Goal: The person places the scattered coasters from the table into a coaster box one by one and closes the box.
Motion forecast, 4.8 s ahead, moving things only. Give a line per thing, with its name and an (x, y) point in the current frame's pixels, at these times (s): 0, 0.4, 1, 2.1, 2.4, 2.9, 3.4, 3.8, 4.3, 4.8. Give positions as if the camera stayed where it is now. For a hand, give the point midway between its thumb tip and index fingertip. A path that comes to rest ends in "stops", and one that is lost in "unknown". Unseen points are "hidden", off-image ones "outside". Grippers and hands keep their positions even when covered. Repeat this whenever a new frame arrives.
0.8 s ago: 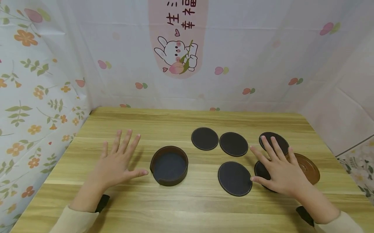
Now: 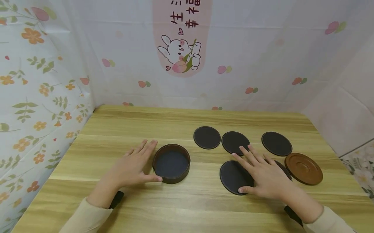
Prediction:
round black coaster: (236, 177) (236, 177) (236, 178) (226, 173) (219, 170) (206, 167) (194, 162) (182, 159) (171, 160) (170, 161)
right hand: (237, 173) (235, 180) (235, 182) (224, 176) (217, 174) (205, 169) (192, 164) (181, 162) (171, 164) (169, 165)

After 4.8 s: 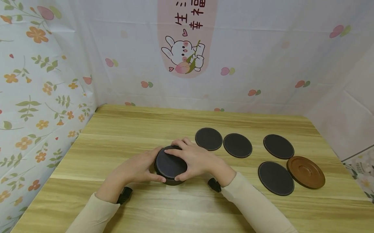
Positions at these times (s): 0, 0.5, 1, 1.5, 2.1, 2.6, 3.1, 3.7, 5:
round black coaster: (209, 139) (209, 139) (209, 139) (209, 139) (209, 139) (208, 139) (208, 140) (209, 141) (188, 151)
right hand: (171, 166) (178, 163) (191, 152) (204, 142) (209, 140) (208, 142) (208, 143) (209, 143) (188, 155)

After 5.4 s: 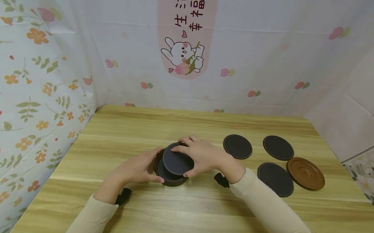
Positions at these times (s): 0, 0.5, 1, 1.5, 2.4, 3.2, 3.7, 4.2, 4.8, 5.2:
round black coaster: (238, 146) (238, 146) (238, 146) (238, 146) (238, 146) (241, 144) (239, 145) (236, 145) (226, 147) (216, 148)
right hand: (179, 163) (174, 169) (176, 168) (196, 157) (228, 146) (234, 147) (233, 148) (232, 148) (223, 150) (212, 152)

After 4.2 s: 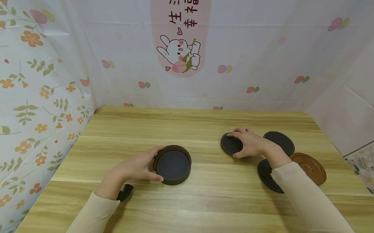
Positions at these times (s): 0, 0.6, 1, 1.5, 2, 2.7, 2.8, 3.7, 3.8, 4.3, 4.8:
round black coaster: (233, 144) (223, 146) (213, 147) (202, 149) (190, 153) (175, 156) (173, 158) (170, 164) stops
right hand: (231, 146) (222, 147) (211, 150) (201, 153) (189, 157) (175, 162) (173, 163) (169, 168) (170, 168) (189, 162) (219, 156)

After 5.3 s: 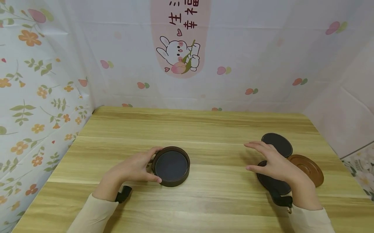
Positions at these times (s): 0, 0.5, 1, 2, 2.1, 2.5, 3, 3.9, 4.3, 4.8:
round black coaster: (273, 179) (273, 179) (273, 179) (272, 175) (271, 175) (269, 173) (256, 168) (228, 161) (215, 160) (200, 159)
right hand: (247, 157) (268, 167) (272, 176) (269, 176) (268, 176) (266, 174) (253, 170) (226, 163) (213, 162) (198, 162)

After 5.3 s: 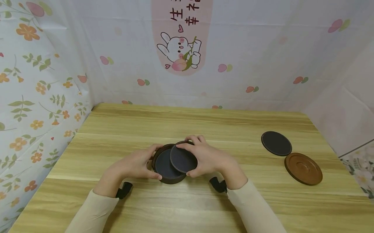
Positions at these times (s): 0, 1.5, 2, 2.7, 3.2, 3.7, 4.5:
round black coaster: (185, 157) (172, 163) stops
right hand: (183, 161) (175, 163) (200, 155) (238, 145) (255, 140) (269, 140) (270, 145)

